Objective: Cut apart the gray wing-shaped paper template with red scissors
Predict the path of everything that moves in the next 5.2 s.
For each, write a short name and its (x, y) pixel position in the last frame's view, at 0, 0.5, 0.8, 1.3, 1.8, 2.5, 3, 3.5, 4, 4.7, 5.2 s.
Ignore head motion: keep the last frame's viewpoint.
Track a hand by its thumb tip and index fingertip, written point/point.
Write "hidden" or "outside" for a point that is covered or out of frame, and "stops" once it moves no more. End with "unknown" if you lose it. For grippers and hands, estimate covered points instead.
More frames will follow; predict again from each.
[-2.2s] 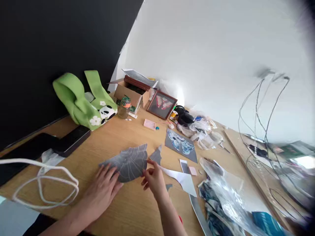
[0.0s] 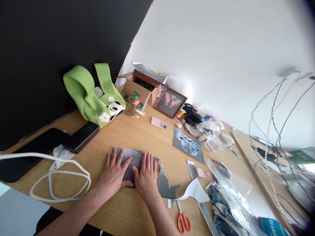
black smartphone: (32, 153) (32, 153) (32, 153) (32, 153) (32, 153) (32, 153) (32, 153) (32, 153) (32, 153) (20, 148) (19, 153)
left hand: (129, 181)/(130, 158) (130, 181)/(130, 160) (124, 183)/(127, 162) (120, 187)/(123, 168) (120, 191)/(124, 176) (116, 201)/(124, 187) (102, 211)/(116, 199) (95, 222)/(110, 210) outside (41, 143)/(39, 134) (17, 156)/(9, 139)
right hand: (135, 166)/(146, 154) (135, 165)/(147, 154) (131, 168)/(143, 155) (133, 167)/(144, 155) (141, 170)/(145, 160) (140, 187)/(138, 184) (139, 186)/(138, 184) (137, 187)/(139, 183) (135, 188)/(139, 182) stops

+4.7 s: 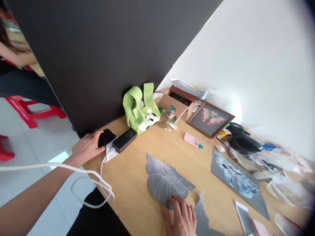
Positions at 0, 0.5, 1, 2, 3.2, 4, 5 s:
gray wing-shaped paper template: (166, 181) (166, 181) (166, 181) (166, 181) (165, 183) (177, 196) (173, 180)
black smartphone: (98, 141) (95, 144) (93, 145) (101, 142) stops
left hand: (104, 140)/(103, 132) (91, 145)/(89, 132) (85, 153)/(80, 142) unknown
right hand: (166, 207)/(169, 201) (165, 206)/(169, 200) (165, 207)/(169, 201) (166, 209)/(170, 201) (178, 214)/(176, 206) (211, 204)/(206, 211) (196, 177)/(195, 176)

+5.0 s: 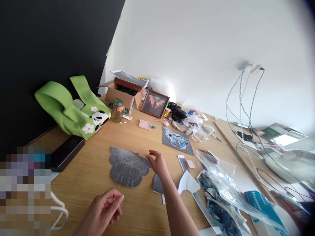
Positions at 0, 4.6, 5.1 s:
curled gray and white paper offcut: (183, 185) (165, 218) (163, 192)
long gray and white paper strip: (195, 195) (169, 201) (164, 195)
left hand: (123, 194)/(123, 202) (158, 192)/(166, 212) (156, 208)/(163, 207)
right hand: (147, 154)/(148, 154) (156, 211)/(154, 198) (166, 190)/(162, 185)

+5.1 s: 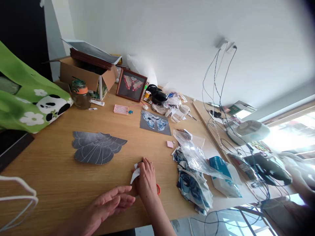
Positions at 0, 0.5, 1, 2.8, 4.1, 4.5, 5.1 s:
gray wing-shaped paper template: (96, 147) (96, 147) (96, 147) (96, 147) (89, 142) (83, 142) (83, 142)
curled gray and white paper offcut: (136, 174) (142, 173) (132, 184) (232, 196) hidden hidden hidden
long gray and white paper strip: (138, 176) (138, 203) hidden hidden hidden hidden hidden
left hand: (119, 194)/(132, 189) (122, 183)/(134, 181) (131, 176)/(136, 172) unknown
right hand: (141, 171)/(137, 167) (142, 169)/(139, 160) (124, 185)/(123, 187) (227, 183)/(229, 186) (181, 165)/(180, 162) (174, 129)/(174, 132) (170, 131)/(172, 130)

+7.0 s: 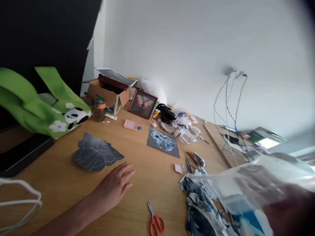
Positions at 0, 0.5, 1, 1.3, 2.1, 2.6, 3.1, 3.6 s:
red-handled scissors: (155, 220) (155, 220) (155, 220) (155, 220) (155, 220) (155, 220) (155, 225) (175, 230)
clear plastic zip bag: hidden hidden (152, 188) (132, 193) (126, 191) (125, 189) (123, 189) (128, 193)
left hand: (126, 181)/(136, 173) (101, 171)/(100, 161) (114, 160)/(128, 170) (112, 166)/(113, 169) (110, 172)/(107, 156) (94, 189)/(103, 180) (95, 190)/(101, 186) (94, 192)/(102, 186)

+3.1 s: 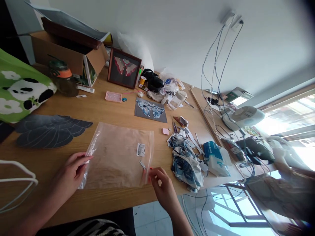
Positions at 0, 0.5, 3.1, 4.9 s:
red-handled scissors: (147, 174) (163, 173) stops
clear plastic zip bag: (118, 156) (123, 158) stops
right hand: (152, 175)/(149, 179) (162, 172)/(160, 168) (165, 117)/(166, 118) (163, 117)/(164, 117)

